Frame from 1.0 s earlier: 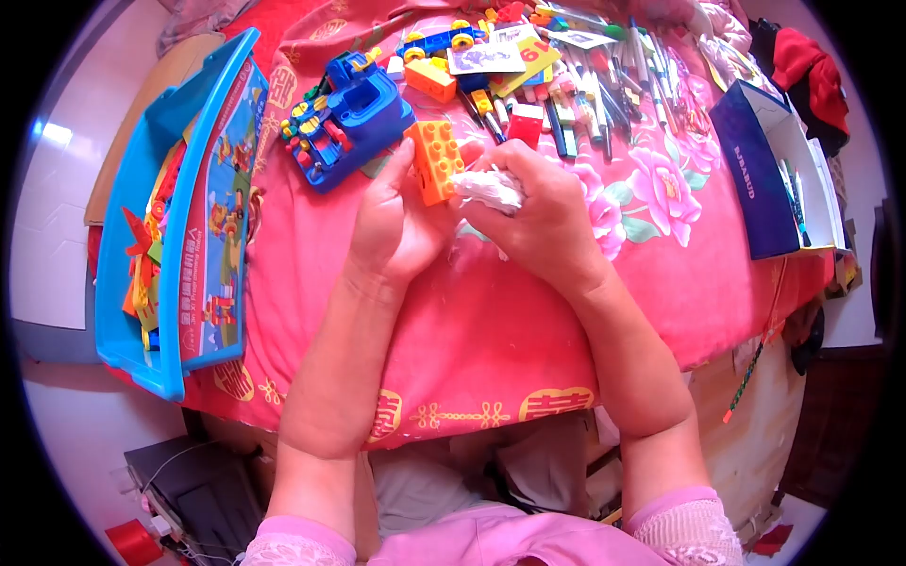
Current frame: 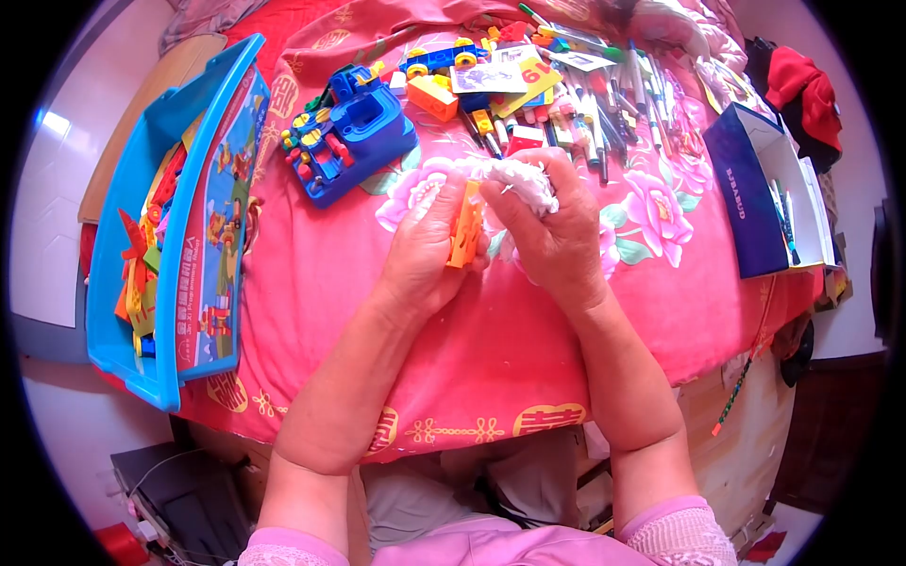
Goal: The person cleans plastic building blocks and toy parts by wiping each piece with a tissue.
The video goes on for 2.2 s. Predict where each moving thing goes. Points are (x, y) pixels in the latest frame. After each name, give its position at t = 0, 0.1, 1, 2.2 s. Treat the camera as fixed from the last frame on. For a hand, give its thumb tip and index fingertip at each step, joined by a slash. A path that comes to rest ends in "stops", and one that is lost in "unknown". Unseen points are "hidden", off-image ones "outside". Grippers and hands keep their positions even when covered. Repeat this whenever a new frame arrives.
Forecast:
orange building block: (466, 226) (468, 236) (435, 181) hidden
crumpled white tissue: (518, 183) (509, 188) (506, 192) (530, 236)
left hand: (445, 176)/(474, 184) (450, 177)/(479, 185) (460, 186)/(441, 155) (306, 77)/(291, 56)
right hand: (486, 193)/(507, 168) (484, 200)/(502, 171) (484, 190)/(501, 186) (512, 224)/(518, 223)

